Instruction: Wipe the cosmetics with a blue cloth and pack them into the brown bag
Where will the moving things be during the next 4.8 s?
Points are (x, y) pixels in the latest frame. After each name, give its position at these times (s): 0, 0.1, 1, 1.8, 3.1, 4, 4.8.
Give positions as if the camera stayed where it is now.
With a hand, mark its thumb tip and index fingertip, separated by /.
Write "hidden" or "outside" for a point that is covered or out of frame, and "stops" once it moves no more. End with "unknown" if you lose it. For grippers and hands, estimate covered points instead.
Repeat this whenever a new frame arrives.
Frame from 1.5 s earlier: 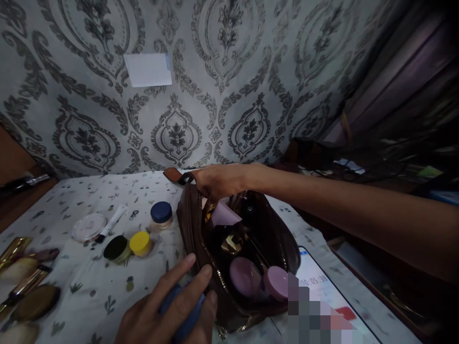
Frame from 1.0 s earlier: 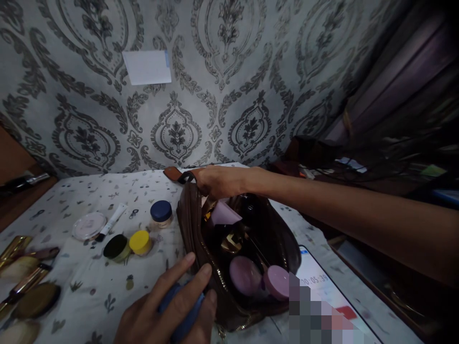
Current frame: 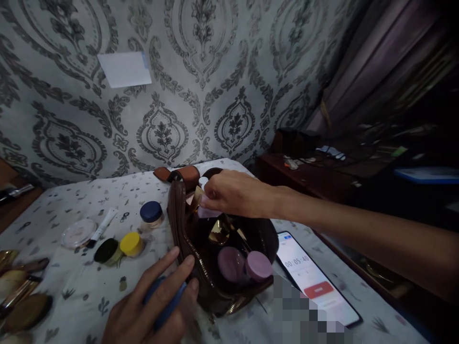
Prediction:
blue cloth: (164, 298) (164, 300) outside (108, 257) (102, 310) (122, 308) (123, 307)
small jar with yellow lid: (131, 245) (131, 245) (131, 245) (131, 245) (140, 290) (147, 286) (150, 286)
left hand: (180, 299)/(196, 290) (178, 302)/(195, 290) (177, 302)/(203, 279) (111, 264)/(116, 237) (86, 295)/(116, 273) (136, 333)/(133, 279) (118, 321)/(134, 292)
right hand: (204, 201)/(213, 205) (207, 202)/(212, 206) (232, 255)/(230, 263) (135, 337)/(132, 339) (112, 332)/(134, 293) (132, 318)/(138, 284) (136, 322)/(140, 288)

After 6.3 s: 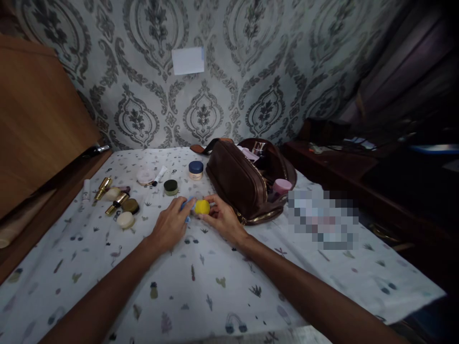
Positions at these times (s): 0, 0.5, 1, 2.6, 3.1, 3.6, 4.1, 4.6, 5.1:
blue cloth: (187, 211) (195, 209) (190, 209) (187, 219) (188, 215) (192, 218) (195, 220) (186, 221) (189, 226)
left hand: (181, 219)/(197, 200) (189, 215)/(199, 205) (186, 213)/(195, 201) (185, 208)/(191, 207) (186, 207)/(193, 207) (190, 214)/(202, 210) (194, 226)/(213, 215) (189, 205)/(195, 202) (195, 210)/(195, 206)
right hand: (198, 215)/(201, 204) (199, 217)/(199, 202) (201, 212)/(202, 200) (207, 197)/(204, 211) (201, 213)/(203, 201) (202, 211)/(204, 204) (204, 220)/(200, 208) (197, 225)/(197, 209) (199, 222)/(198, 201)

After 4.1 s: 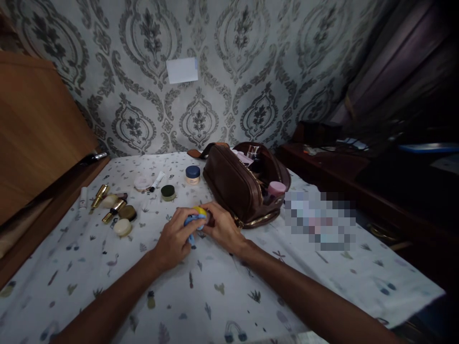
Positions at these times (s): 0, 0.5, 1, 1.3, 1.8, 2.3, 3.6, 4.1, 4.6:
blue cloth: (191, 226) (183, 226) (186, 231) (184, 232) (199, 234) (217, 211) (233, 199) stops
small jar with yellow lid: (202, 213) (197, 219) (200, 216) (200, 217) (218, 201) (231, 196) hidden hidden (253, 188)
left hand: (191, 232)/(209, 220) (185, 210)/(191, 207) (191, 214)/(192, 211) (188, 217)/(187, 212) (206, 215)/(202, 208) (217, 201)/(215, 191) (228, 200)/(247, 187) (226, 202)/(245, 186) (225, 203)/(245, 185)
right hand: (201, 225)/(196, 212) (194, 230)/(194, 214) (196, 227)/(195, 206) (195, 228)/(197, 211) (206, 211)/(213, 188) (219, 209)/(226, 182) (253, 187)/(244, 186) (245, 191)/(243, 192) (264, 184)/(264, 188)

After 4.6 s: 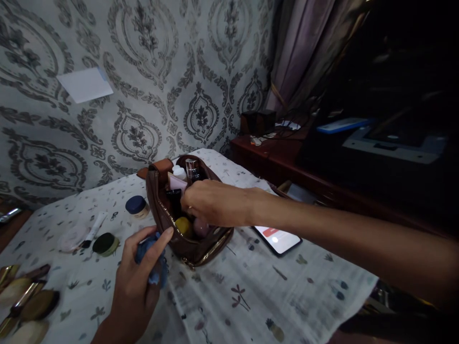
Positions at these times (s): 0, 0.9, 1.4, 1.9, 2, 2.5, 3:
right hand: (196, 215)/(195, 222) (199, 236)/(198, 238) (184, 232)/(185, 231) (184, 228)/(186, 230) (184, 229)/(186, 230) (201, 223)/(195, 230) (228, 273)/(206, 261)

